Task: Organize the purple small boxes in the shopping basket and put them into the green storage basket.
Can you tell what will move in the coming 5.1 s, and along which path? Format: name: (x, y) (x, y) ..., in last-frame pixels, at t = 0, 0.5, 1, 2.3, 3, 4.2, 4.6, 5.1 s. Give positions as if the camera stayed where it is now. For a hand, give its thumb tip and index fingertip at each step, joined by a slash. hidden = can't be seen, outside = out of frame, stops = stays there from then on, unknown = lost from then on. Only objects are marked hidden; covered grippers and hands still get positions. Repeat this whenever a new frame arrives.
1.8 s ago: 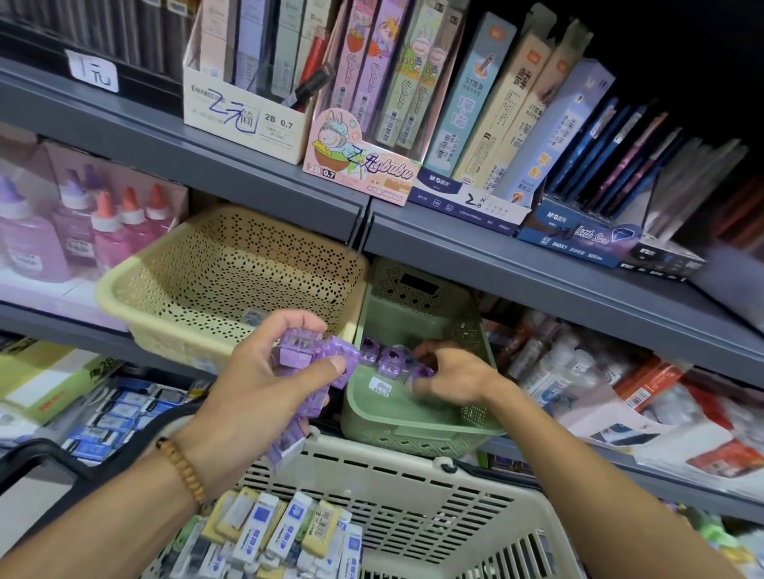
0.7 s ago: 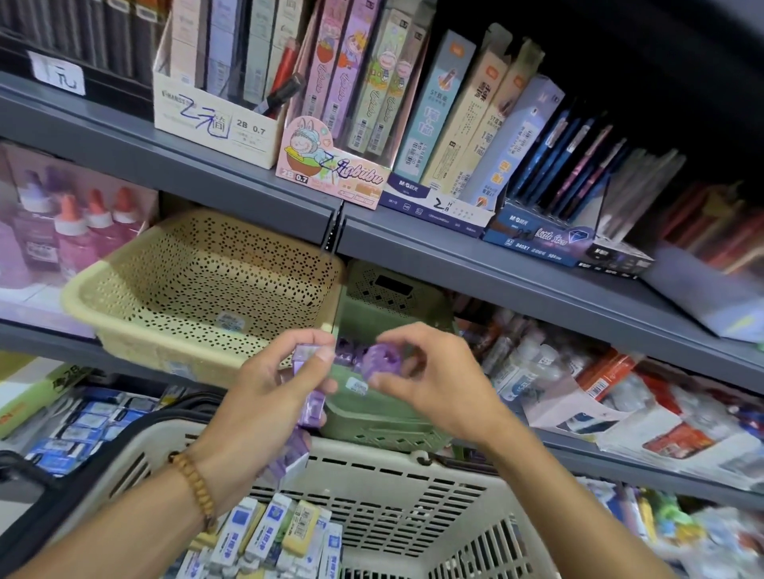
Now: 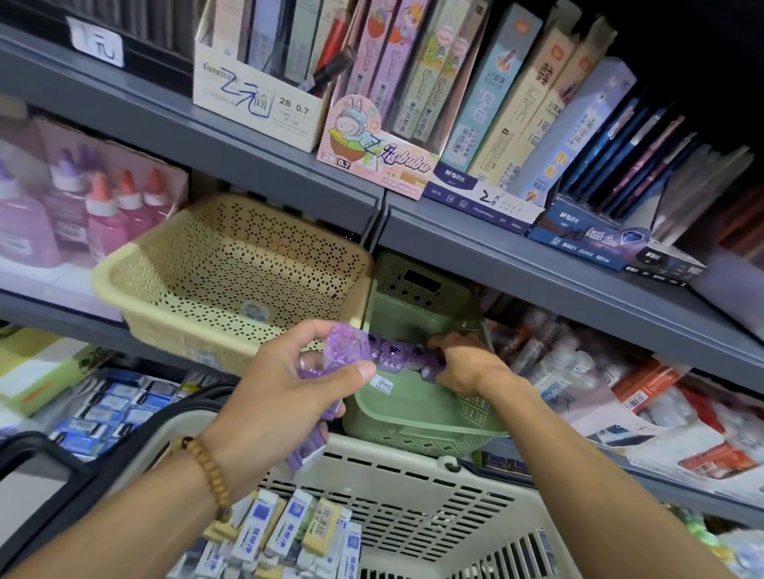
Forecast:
small translucent purple box: (346, 347) (352, 353) (368, 354) hidden (372, 363) stops
small translucent purple box: (330, 391) (318, 377) (326, 384) (384, 345) (403, 372) (395, 369) stops
small translucent purple box: (307, 449) (309, 452) (312, 462) (314, 335) (352, 338) (355, 349) (361, 366) (394, 382)
left hand: (373, 363)/(365, 332) (379, 376)/(368, 334) (380, 386)/(367, 344) (372, 309)/(360, 323) (376, 360)/(367, 320) (370, 372)/(361, 328) (375, 386)/(376, 345) (394, 384)/(397, 361)
right hand: (429, 373)/(423, 340) (423, 367)/(424, 327) (377, 364)/(369, 348) (362, 364)/(384, 338) (379, 390)/(408, 377) (412, 372)/(426, 348) (419, 370)/(422, 341) (400, 398)/(374, 353)

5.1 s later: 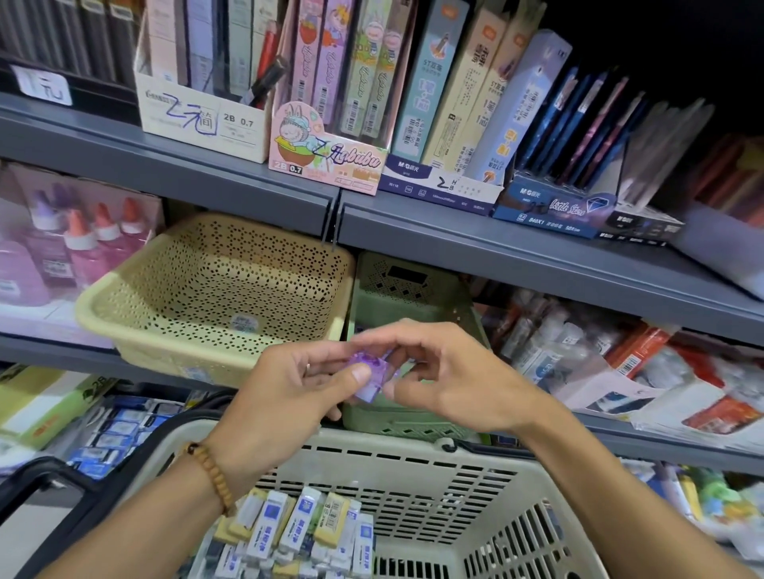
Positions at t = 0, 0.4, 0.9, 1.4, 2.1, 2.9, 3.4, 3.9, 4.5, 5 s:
small translucent purple box: (370, 374) (430, 365) (414, 360) (411, 372) (411, 372) (411, 372) (411, 372) (411, 372) hidden hidden
small translucent purple box: hidden hidden hidden outside outside outside outside (500, 519) (434, 365) (427, 370)
small translucent purple box: hidden hidden hidden outside outside outside outside (449, 495) hidden hidden
small translucent purple box: hidden hidden hidden outside outside outside outside (398, 501) (332, 412) (320, 391)
small translucent purple box: hidden hidden hidden outside outside outside outside (341, 539) (262, 437) (242, 418)
left hand: (371, 375)/(373, 353) (376, 399)/(372, 364) (375, 398)/(369, 370) (319, 471)/(331, 454) outside outside outside (404, 492)/(405, 459) (351, 424)/(360, 381) (345, 399)/(346, 365)
right hand: (379, 388)/(346, 348) (425, 379)/(434, 356) (407, 368)/(411, 345) (410, 428)/(406, 426) outside outside outside/(376, 566) (433, 476)/(436, 450) (445, 372)/(441, 350) (432, 364)/(437, 344)

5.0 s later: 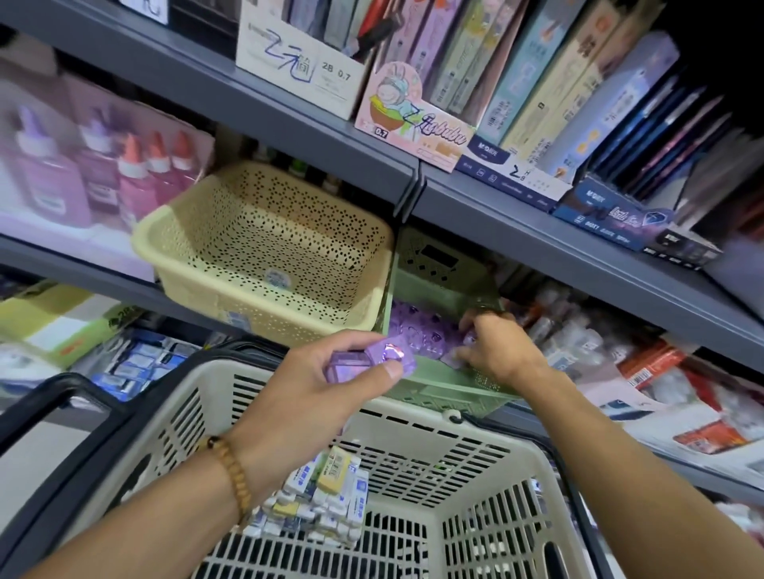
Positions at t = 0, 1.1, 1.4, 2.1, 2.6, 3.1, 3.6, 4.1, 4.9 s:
small translucent purple box: (392, 355) (390, 344) (394, 349) (421, 356) hidden hidden hidden hidden hidden
small translucent purple box: (347, 367) (362, 355) (354, 357) (379, 368) (413, 371) (481, 341) (454, 362) hidden hidden
small translucent purple box: hidden (344, 407) (340, 407) (348, 408) (348, 406) (353, 396) (367, 374) (397, 371) (462, 367)
left hand: (402, 366)/(399, 335) (390, 356)/(385, 329) (386, 357)/(378, 347) (358, 340)/(381, 352) (390, 344)/(394, 350) (381, 402)/(379, 361) (384, 401)/(380, 357) (396, 384)/(401, 353) (405, 378)/(398, 336)
right hand: (454, 347)/(461, 329) (390, 352)/(391, 339) (405, 362)/(385, 330) (417, 369)/(419, 352) (390, 351)/(371, 336) (451, 342)/(452, 322) (430, 378)/(445, 357) (431, 368)/(406, 332) (454, 379)/(453, 355)

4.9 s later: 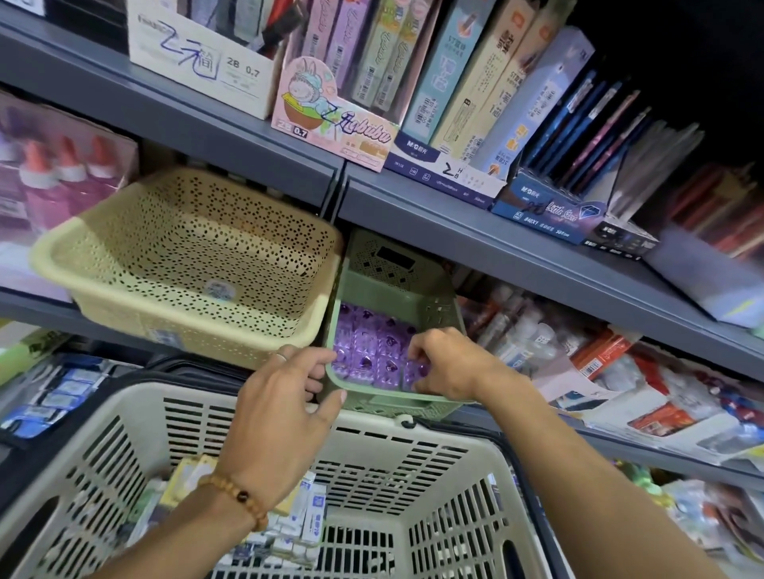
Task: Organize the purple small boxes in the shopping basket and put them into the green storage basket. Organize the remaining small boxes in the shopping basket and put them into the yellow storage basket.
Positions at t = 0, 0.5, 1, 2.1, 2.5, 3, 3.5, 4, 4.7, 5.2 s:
bunch of small boxed erasers: hidden hidden (224, 493) (186, 490) (168, 477) (108, 457) (103, 461) (102, 505) outside outside
bunch of white and blue boxed erasers: (309, 509) (309, 509) (309, 509) (255, 497) (268, 495) (243, 477) (250, 441) (205, 407) (201, 317) (176, 315)
yellow boxed eraser: (285, 492) (285, 492) (285, 492) (273, 480) (290, 488) (259, 479) (264, 437) (210, 403) hidden hidden
bunch of yellow boxed erasers: hidden hidden hidden hidden hidden hidden (117, 504) (99, 551) (45, 488) outside
green and navy boxed eraser: hidden hidden hidden hidden hidden hidden hidden hidden (29, 438) outside
white and blue boxed eraser: hidden hidden hidden hidden hidden hidden hidden (129, 460) (28, 409) outside
left hand: (350, 387)/(342, 344) (301, 417)/(303, 386) (275, 523)/(213, 465) (198, 544)/(181, 465) (181, 533)/(166, 463) (125, 515)/(134, 484) (160, 480)/(162, 420) (135, 542)/(180, 481) (66, 380)/(93, 427) outside/(22, 351)
right hand: (410, 383)/(409, 358) (418, 363)/(419, 351) (322, 501)/(321, 535) (230, 493)/(236, 502) (224, 524)/(251, 520) (187, 505)/(224, 479) (202, 461)/(222, 433) (145, 442)/(184, 417) (150, 340)/(182, 320) (155, 362)/(175, 336)

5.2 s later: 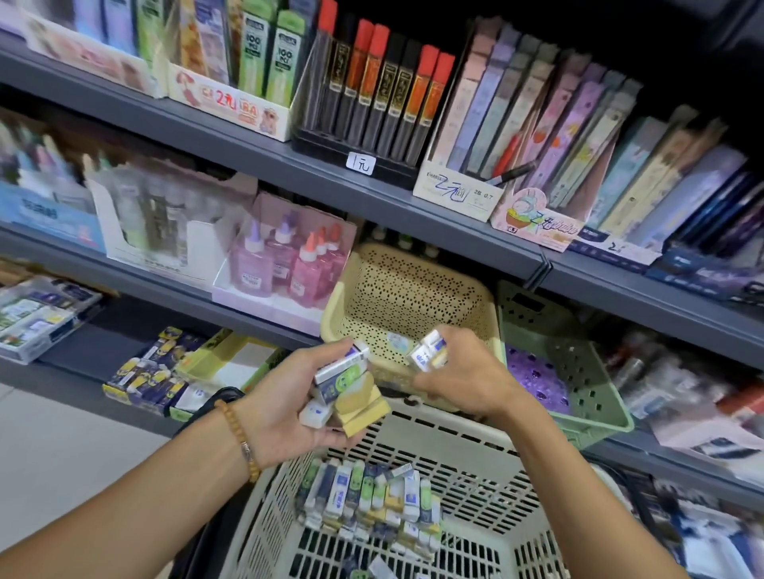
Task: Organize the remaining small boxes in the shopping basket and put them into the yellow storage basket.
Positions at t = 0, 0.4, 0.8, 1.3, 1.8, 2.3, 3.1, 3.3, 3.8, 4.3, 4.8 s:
bunch of small boxed erasers: (346, 389) (327, 328) (322, 298) (325, 301) (313, 300) (312, 298) (312, 297) (308, 298) (307, 294) (338, 295) (314, 299)
bunch of white and blue boxed erasers: (429, 351) (404, 314) (389, 337) (391, 340) (367, 339) (367, 307) stops
bunch of yellow boxed erasers: (362, 406) (344, 340) (337, 305) (341, 307) (332, 304) (331, 301) (331, 301) (327, 302) (328, 297) (360, 294) (392, 332)
green and navy boxed eraser: (344, 380) (323, 321) (320, 291) (322, 295) (311, 294) (311, 291) (308, 291) (305, 291) (303, 289) (310, 295) (316, 301)
white and blue boxed eraser: (340, 363) (319, 305) (316, 277) (318, 281) (305, 280) (305, 277) (304, 277) (300, 277) (298, 274) (336, 281) (317, 281)
left hand: (363, 347)/(373, 371) (335, 286)/(351, 304) (332, 258)/(340, 275) (333, 259)/(342, 278) (323, 265)/(333, 284) (320, 269)/(328, 289) (322, 259)/(331, 278) (316, 258)/(324, 274) (304, 254)/(325, 272) (340, 258)/(365, 272) (324, 266)/(335, 275)
right hand: (413, 382)/(422, 365) (385, 328)/(391, 325) (382, 336)/(394, 337) (406, 353)/(396, 332) (360, 361)/(362, 316) (351, 323)/(369, 296) (368, 325)/(374, 323) (362, 346)/(372, 323) (352, 328)/(353, 336) (356, 298)/(348, 289) (389, 335)/(384, 326)

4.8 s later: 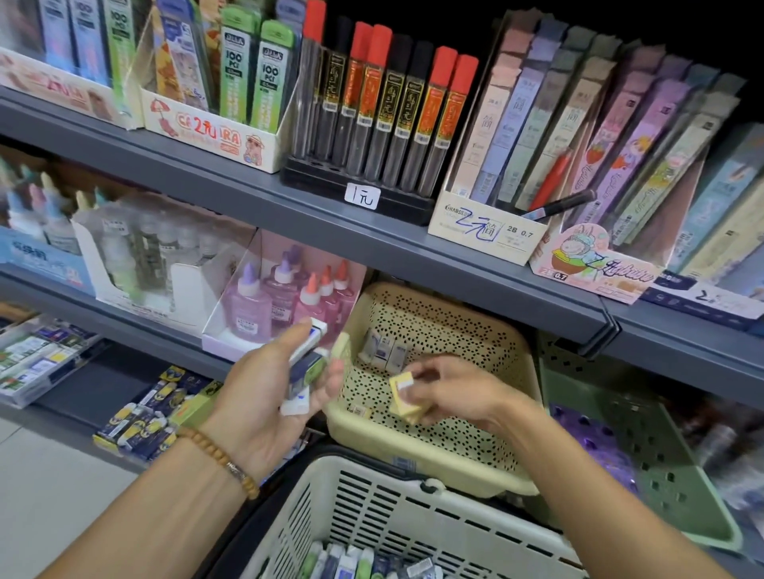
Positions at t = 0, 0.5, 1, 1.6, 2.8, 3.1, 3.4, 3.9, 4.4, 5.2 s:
bunch of small boxed erasers: (304, 364) (320, 369) (322, 370) (323, 367) (327, 365) (337, 363) (336, 365) (316, 367) (301, 368) (320, 363)
bunch of yellow boxed erasers: (406, 396) (388, 409) (389, 421) (399, 426) (387, 423) stops
green and navy boxed eraser: (307, 367) (322, 370) (325, 372) (325, 372) (330, 369) (344, 369) (337, 369) (405, 348) (360, 386) (356, 376)
white and blue boxed eraser: (308, 340) (327, 345) (328, 344) (330, 342) (330, 340) (339, 336) (344, 338) (319, 342) (309, 347) (415, 376)
left hand: (317, 321)/(332, 332) (338, 322)/(350, 335) (341, 323)/(354, 340) (344, 319)/(356, 336) (342, 317)/(357, 335) (342, 310)/(364, 328) (344, 312)/(363, 334) (323, 319)/(344, 337) (318, 342)/(335, 341) (330, 335)/(331, 314)
right hand: (402, 399)/(398, 384) (376, 399)/(369, 374) (396, 434)/(368, 407) (398, 434)/(397, 413) (396, 426)/(395, 420) (371, 345)/(371, 339) (332, 398)/(331, 359) (392, 344)/(401, 349) (366, 382)/(366, 389) (421, 361)/(418, 364)

